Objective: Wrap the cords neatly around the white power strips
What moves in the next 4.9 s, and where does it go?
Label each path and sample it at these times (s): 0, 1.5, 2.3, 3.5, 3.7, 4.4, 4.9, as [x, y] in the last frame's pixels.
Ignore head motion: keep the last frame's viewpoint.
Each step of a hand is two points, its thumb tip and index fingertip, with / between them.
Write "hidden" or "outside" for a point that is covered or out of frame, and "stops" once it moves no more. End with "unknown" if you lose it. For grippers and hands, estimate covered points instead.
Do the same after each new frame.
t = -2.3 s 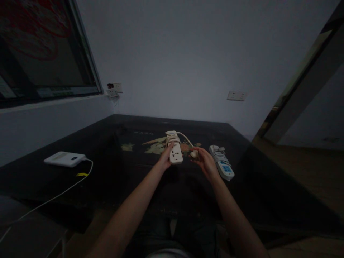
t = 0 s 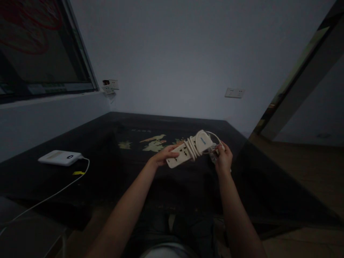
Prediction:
white Philips power strip with cream cord: [190, 149] [189, 149] [175, 143] [188, 148] [183, 141] [172, 140] [189, 169]
left hand: [180, 156]/[185, 149] [180, 156]/[184, 149] [174, 146]/[174, 144] [177, 154]/[183, 148] [177, 148]/[180, 143] [171, 144]/[171, 141] [179, 169]/[186, 164]
right hand: [219, 144]/[220, 142] [216, 144]/[216, 147] [226, 142]/[220, 142] [202, 145]/[200, 146] [203, 144]/[198, 147] [210, 144]/[205, 141] [226, 142]/[223, 142]

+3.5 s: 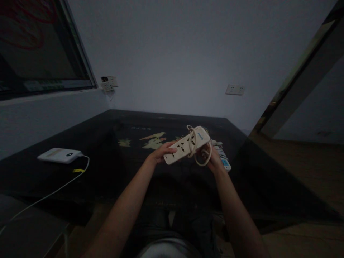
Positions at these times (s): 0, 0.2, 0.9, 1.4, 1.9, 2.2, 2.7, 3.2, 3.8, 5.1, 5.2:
white Philips power strip with cream cord: [188, 145] [183, 138] [172, 138] [189, 166] [175, 131] [169, 135] [181, 150] [181, 164] [181, 178] [179, 179] [179, 180]
left hand: [177, 152]/[183, 146] [177, 145]/[179, 140] [171, 142]/[171, 138] [179, 166]/[186, 161] [173, 138]/[173, 134] [170, 138]/[169, 136] [180, 152]/[180, 150] [181, 164]/[180, 166] [179, 180]/[182, 169] [159, 145]/[162, 146] [162, 149]/[164, 150]
right hand: [202, 143]/[200, 143] [203, 142]/[198, 144] [210, 141]/[205, 138] [226, 139]/[223, 139] unknown

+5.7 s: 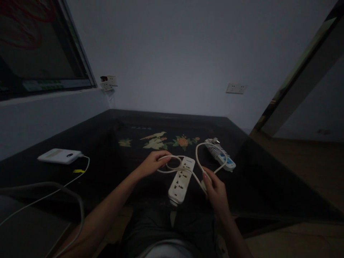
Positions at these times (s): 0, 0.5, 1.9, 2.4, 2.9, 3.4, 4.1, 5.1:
left hand: [171, 157]/[173, 160] [169, 181]/[182, 178] [160, 160]/[162, 156] [157, 165]/[162, 162] [162, 177]/[164, 175] [165, 180]/[177, 169] [169, 178]/[175, 177] [160, 179]/[173, 175]
right hand: [203, 175]/[199, 169] [212, 169]/[206, 164] [190, 176]/[188, 170] [182, 182]/[181, 178] [184, 170]/[186, 166] [173, 178]/[170, 176] [177, 196]/[165, 191] [234, 206]/[233, 206]

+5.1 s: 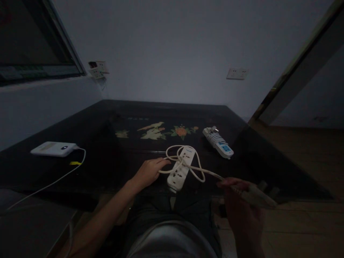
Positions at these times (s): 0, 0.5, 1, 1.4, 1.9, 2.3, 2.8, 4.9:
white Philips power strip with cream cord: [181, 168] [182, 168] [182, 168] [183, 168] [179, 159] [166, 154] [159, 148] [195, 180]
left hand: [159, 168]/[171, 164] [172, 180]/[176, 164] [172, 180]/[175, 163] [180, 191]/[175, 163] [173, 174]/[167, 153] [161, 170]/[152, 151] [148, 168]/[152, 153] [178, 207]/[177, 172]
right hand: [231, 191]/[231, 191] [260, 197]/[244, 196] unknown

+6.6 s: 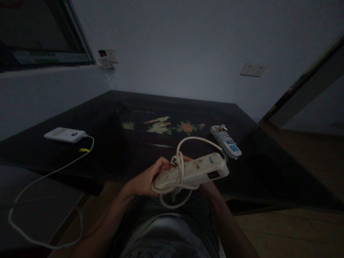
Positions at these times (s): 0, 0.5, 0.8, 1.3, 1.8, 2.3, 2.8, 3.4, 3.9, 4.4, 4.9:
white Philips power strip with cream cord: [191, 174] [194, 177] [192, 175] [190, 167] [191, 171] [194, 162] [191, 162] [194, 164] [195, 169] [193, 165] [191, 165]
left hand: [168, 197]/[167, 172] [174, 199]/[174, 170] [175, 197]/[174, 171] [175, 188]/[172, 166] [167, 196]/[174, 173] [156, 158]/[169, 152] [160, 157]/[172, 158] [163, 157]/[163, 167] [174, 153]/[172, 162] [171, 154]/[171, 147] [178, 157]/[174, 146]
right hand: [187, 166]/[177, 158] [190, 167]/[183, 157] [192, 168]/[188, 157] [200, 173]/[189, 160] [208, 166]/[193, 160] [214, 159]/[197, 149] [205, 161]/[194, 152] [211, 158]/[192, 153] [212, 166]/[196, 153] [206, 165]/[193, 155] [204, 160]/[192, 155]

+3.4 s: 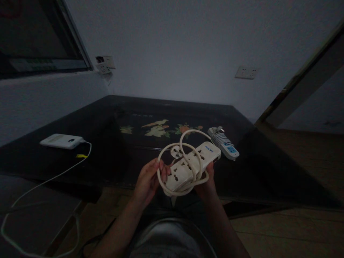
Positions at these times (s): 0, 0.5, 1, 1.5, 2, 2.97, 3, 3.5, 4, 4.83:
white Philips power strip with cream cord: [192, 167] [193, 172] [192, 168] [189, 168] [193, 164] [201, 167] [202, 167] [200, 162] [198, 159] [200, 163]
left hand: [160, 161]/[161, 171] [172, 157]/[170, 166] [169, 158]/[169, 150] [176, 160]/[172, 150] [159, 148]/[157, 146] [143, 122]/[139, 123] [141, 121]/[137, 122] [159, 133]/[160, 130] [181, 154]/[185, 149] [182, 153]/[185, 152]
right hand: [208, 160]/[190, 156] [210, 169]/[194, 156] [204, 167]/[191, 158] [201, 162]/[190, 158] [200, 162]/[196, 157] [212, 165]/[206, 158] [212, 164]/[206, 158] [213, 157]/[203, 154] [216, 153]/[198, 150] [214, 152]/[201, 149]

